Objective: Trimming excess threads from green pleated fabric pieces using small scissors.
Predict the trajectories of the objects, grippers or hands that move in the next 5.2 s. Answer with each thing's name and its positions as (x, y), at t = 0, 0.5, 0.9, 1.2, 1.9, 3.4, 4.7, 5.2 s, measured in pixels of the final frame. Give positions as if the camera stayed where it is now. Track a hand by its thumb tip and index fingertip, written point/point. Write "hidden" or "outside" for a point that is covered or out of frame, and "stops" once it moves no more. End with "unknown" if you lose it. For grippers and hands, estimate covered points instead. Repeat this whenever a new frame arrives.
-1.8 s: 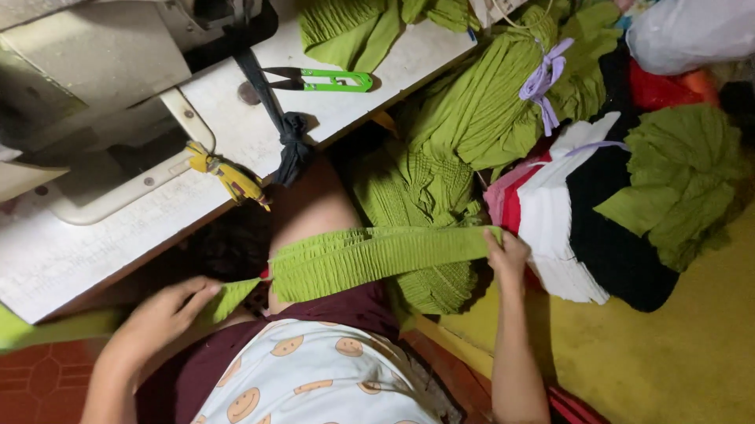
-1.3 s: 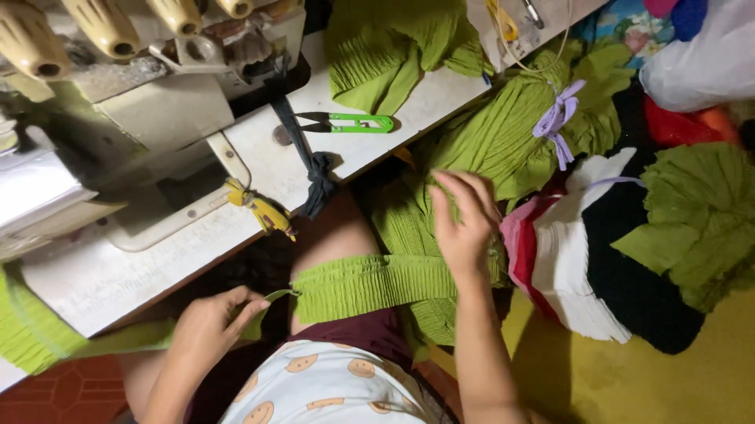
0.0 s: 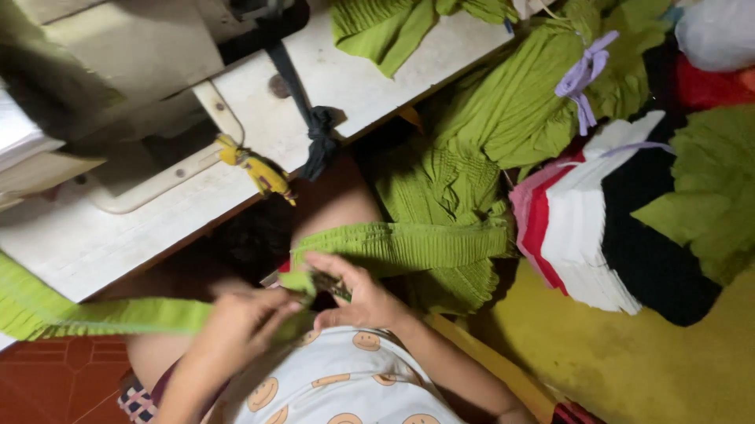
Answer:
green-handled thread snips: (333, 286) (547, 258) (494, 227) (330, 262) (347, 271) (483, 239) (540, 261) (355, 265)
green pleated fabric strip: (177, 316) (413, 272) (400, 248) (407, 244) (407, 244) hidden hidden hidden
green pleated fabric strip: hidden (68, 343) (132, 305) (136, 304) (153, 302) (392, 251) hidden hidden
green pleated fabric strip: hidden hidden hidden hidden hidden (112, 318) (412, 266) (405, 246)
green pleated fabric strip: hidden hidden hidden hidden hidden hidden (100, 333) (177, 278)
left hand: (293, 313)/(302, 303) (226, 320)/(221, 319) (262, 272)/(253, 294) (260, 276)/(261, 290) (276, 283)/(275, 303) (248, 269)/(250, 287) (242, 277)/(248, 286) (264, 265)/(259, 291)
right hand: (320, 325)/(305, 254) (527, 251)/(533, 258) (474, 227)/(492, 220) (321, 269)/(330, 252) (340, 278)/(350, 264) (469, 232)/(485, 228) (529, 251)/(528, 254) (335, 271)/(349, 255)

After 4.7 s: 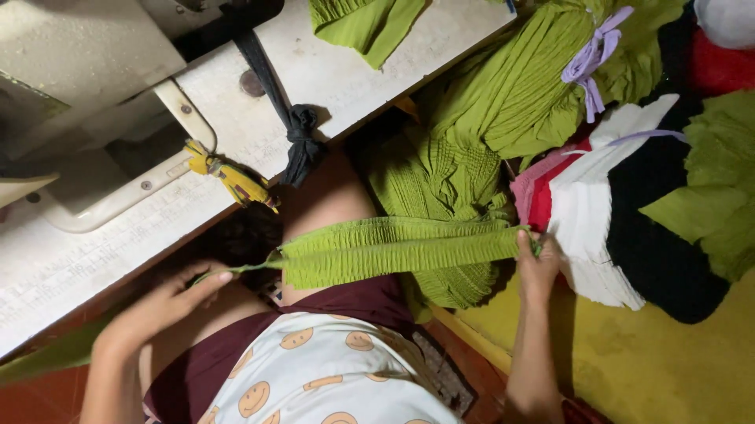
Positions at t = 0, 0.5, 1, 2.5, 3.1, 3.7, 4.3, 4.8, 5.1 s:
green-handled thread snips: (533, 245) (340, 260) (317, 270) (295, 263) (489, 250) (508, 234) (327, 267) (503, 245) (556, 253)
green pleated fabric strip: (401, 256) (393, 237) (393, 237) hidden hidden hidden hidden hidden hidden
green pleated fabric strip: (65, 350) (144, 287) (148, 288) (389, 239) (389, 239) hidden hidden hidden hidden
green pleated fabric strip: hidden hidden hidden (149, 277) (349, 285) (389, 246) (385, 243) (385, 243) hidden
green pleated fabric strip: hidden hidden hidden hidden (44, 310) (154, 283) (143, 287) (361, 294) (417, 268)
green pleated fabric strip: hidden hidden hidden hidden hidden hidden hidden (38, 342) (68, 368)
left hand: (222, 277)/(231, 284) (243, 264)/(241, 290) (256, 282)/(260, 306) (248, 271)/(246, 274) (242, 321)/(216, 333) (257, 271)/(258, 270) (261, 275)/(259, 276) (256, 364)/(261, 343) (210, 315)/(210, 325)
right hand: (523, 233)/(522, 236) (321, 265)/(334, 248) (290, 297)/(295, 240) (287, 271)/(307, 265) (470, 247)/(471, 243) (490, 218)/(518, 221) (301, 276)/(311, 247) (471, 241)/(480, 228) (540, 244)/(546, 238)

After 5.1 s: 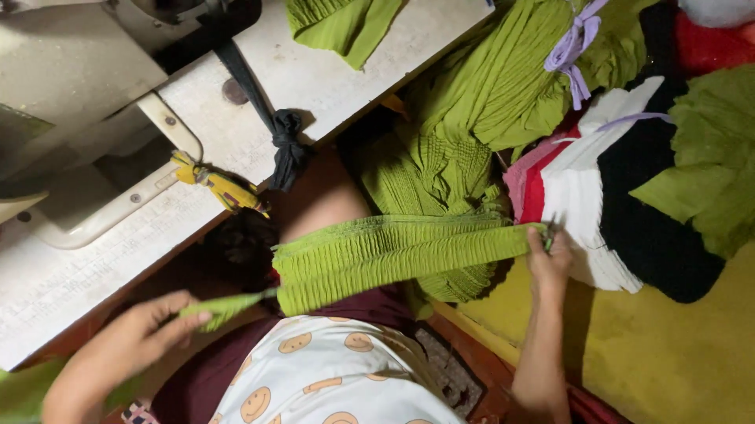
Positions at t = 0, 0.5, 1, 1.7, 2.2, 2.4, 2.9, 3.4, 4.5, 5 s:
green-handled thread snips: (547, 238) (360, 248) (315, 277) (531, 225) (309, 263) (285, 265) (414, 245) (525, 232) (436, 259) (520, 228)
green pleated fabric strip: (407, 261) (388, 237) (388, 237) hidden hidden hidden hidden hidden hidden hidden
green pleated fabric strip: (41, 383) (101, 326) (62, 337) (394, 247) (358, 243) (358, 243) (358, 243) hidden hidden hidden
green pleated fabric strip: hidden hidden hidden (70, 342) (102, 332) (104, 330) (286, 305) (392, 249) (381, 243) hidden
green pleated fabric strip: hidden hidden hidden hidden hidden hidden hidden (97, 341) (322, 332) (394, 249)
left hand: (203, 322)/(203, 332) (235, 280)/(225, 306) (242, 302)/(243, 319) (222, 286)/(227, 297) (242, 273)/(247, 284) (243, 275)/(251, 287) (256, 335)/(236, 317) (239, 277)/(240, 283) (256, 370)/(275, 329) (231, 267)/(232, 266)
right hand: (531, 230)/(536, 223) (353, 251)/(358, 239) (289, 307)/(290, 240) (519, 217)/(522, 221) (299, 272)/(311, 251) (280, 275)/(297, 266) (390, 256)/(393, 252) (509, 224)/(520, 225) (409, 267)/(411, 259) (504, 225)/(511, 228)

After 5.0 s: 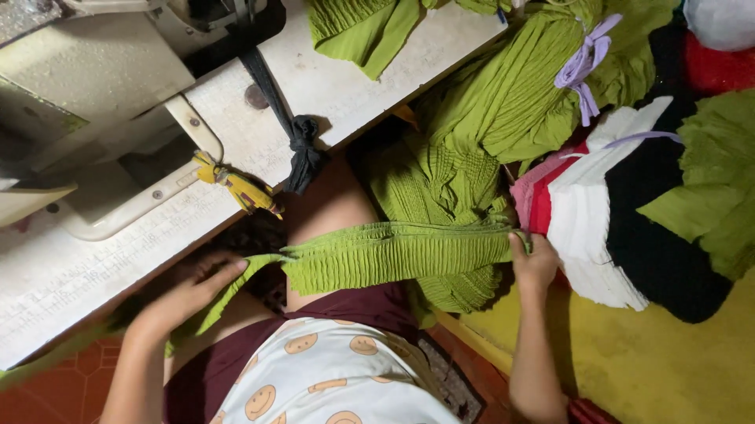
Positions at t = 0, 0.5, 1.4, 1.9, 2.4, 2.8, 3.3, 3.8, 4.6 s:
green-handled thread snips: (527, 241) (309, 269) (577, 260) (401, 263) (349, 289) (505, 261) (534, 244) (311, 282) (566, 251)
green pleated fabric strip: (218, 304) (226, 321) (415, 285) (391, 248) (391, 248) (391, 248) hidden hidden hidden
green pleated fabric strip: hidden hidden (48, 363) (114, 334) (120, 337) (352, 310) (407, 260) (394, 252) (394, 252)
green pleated fabric strip: hidden hidden hidden hidden hidden (51, 351) (111, 332) (117, 327) (408, 282)
left hand: (241, 266)/(241, 265) (245, 289)/(250, 298) (210, 340)/(186, 360) (263, 288)/(261, 290) (271, 307)/(266, 314) (238, 388)/(242, 354) (249, 275)/(251, 288) (247, 290)/(252, 301) (233, 342)/(215, 347)
right hand: (511, 238)/(519, 242) (302, 275)/(318, 264) (552, 252)/(565, 251) (375, 259)/(389, 244) (304, 325)/(318, 245) (482, 258)/(492, 248) (519, 235)/(535, 239) (308, 286)/(325, 284) (540, 243)/(547, 245)

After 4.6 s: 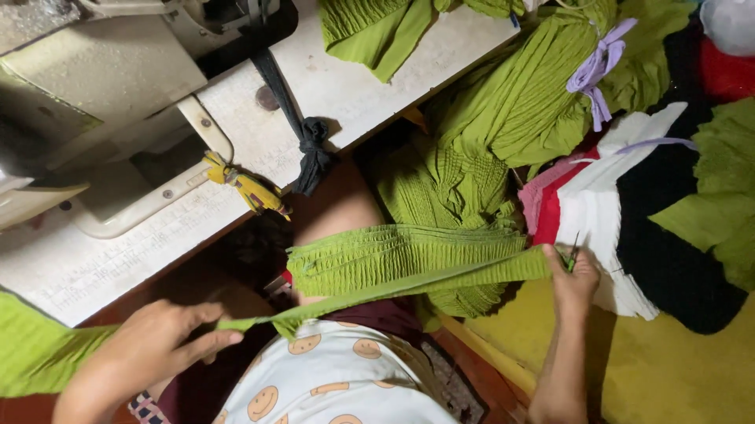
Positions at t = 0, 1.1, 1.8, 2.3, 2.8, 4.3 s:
green-handled thread snips: (572, 257) (346, 307) (555, 256) (325, 288) (350, 334) (339, 277)
green pleated fabric strip: (413, 284) (408, 252) hidden hidden hidden hidden
green pleated fabric strip: (47, 351) (159, 320) (412, 271) (407, 255) (407, 255) hidden
green pleated fabric strip: hidden hidden (95, 332) (112, 325) (137, 330) (408, 255)
left hand: (236, 338)/(218, 342) (318, 314)/(310, 316) (252, 279)/(254, 294) (263, 287)/(259, 307) (310, 330)/(315, 344) (249, 305)/(250, 311)
right hand: (546, 248)/(553, 250) (313, 332)/(314, 303) (537, 249)/(550, 257) (321, 294)/(338, 288) (312, 336)/(312, 318) (329, 280)/(335, 272)

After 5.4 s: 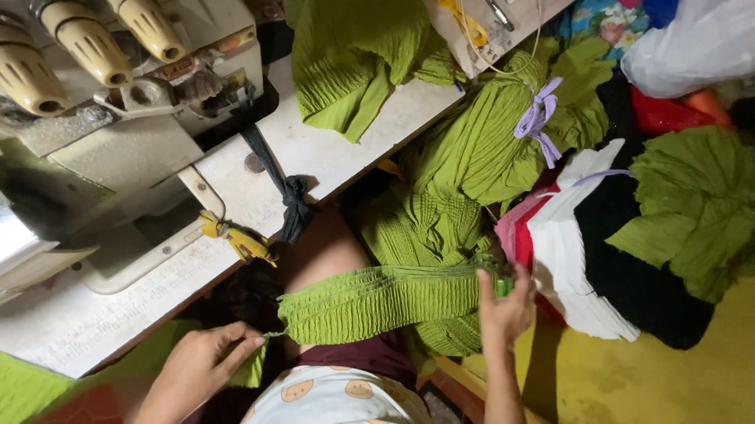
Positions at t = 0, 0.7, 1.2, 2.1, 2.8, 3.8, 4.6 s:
green-handled thread snips: (503, 283) (326, 327) (300, 323) (554, 294) (316, 319) (592, 295) (310, 324)
green pleated fabric strip: (136, 365) (115, 364) (116, 365) (393, 329) (391, 291) (391, 291) hidden
green pleated fabric strip: hidden hidden hidden (63, 394) (108, 376) (405, 327) (356, 296)
green pleated fabric strip: hidden hidden hidden hidden hidden (52, 416) (103, 411)
left hand: (254, 345)/(250, 348) (250, 330)/(245, 337) (256, 339)/(251, 344) (220, 382)/(209, 385) (260, 332)/(254, 330) (236, 397)/(222, 399) (259, 339)/(260, 356)
right hand: (482, 269)/(518, 263) (321, 334)/(324, 311) (302, 325)/(304, 312) (538, 286)/(543, 279) (314, 319)/(320, 307) (568, 289)/(575, 283) (310, 324)/(323, 316)

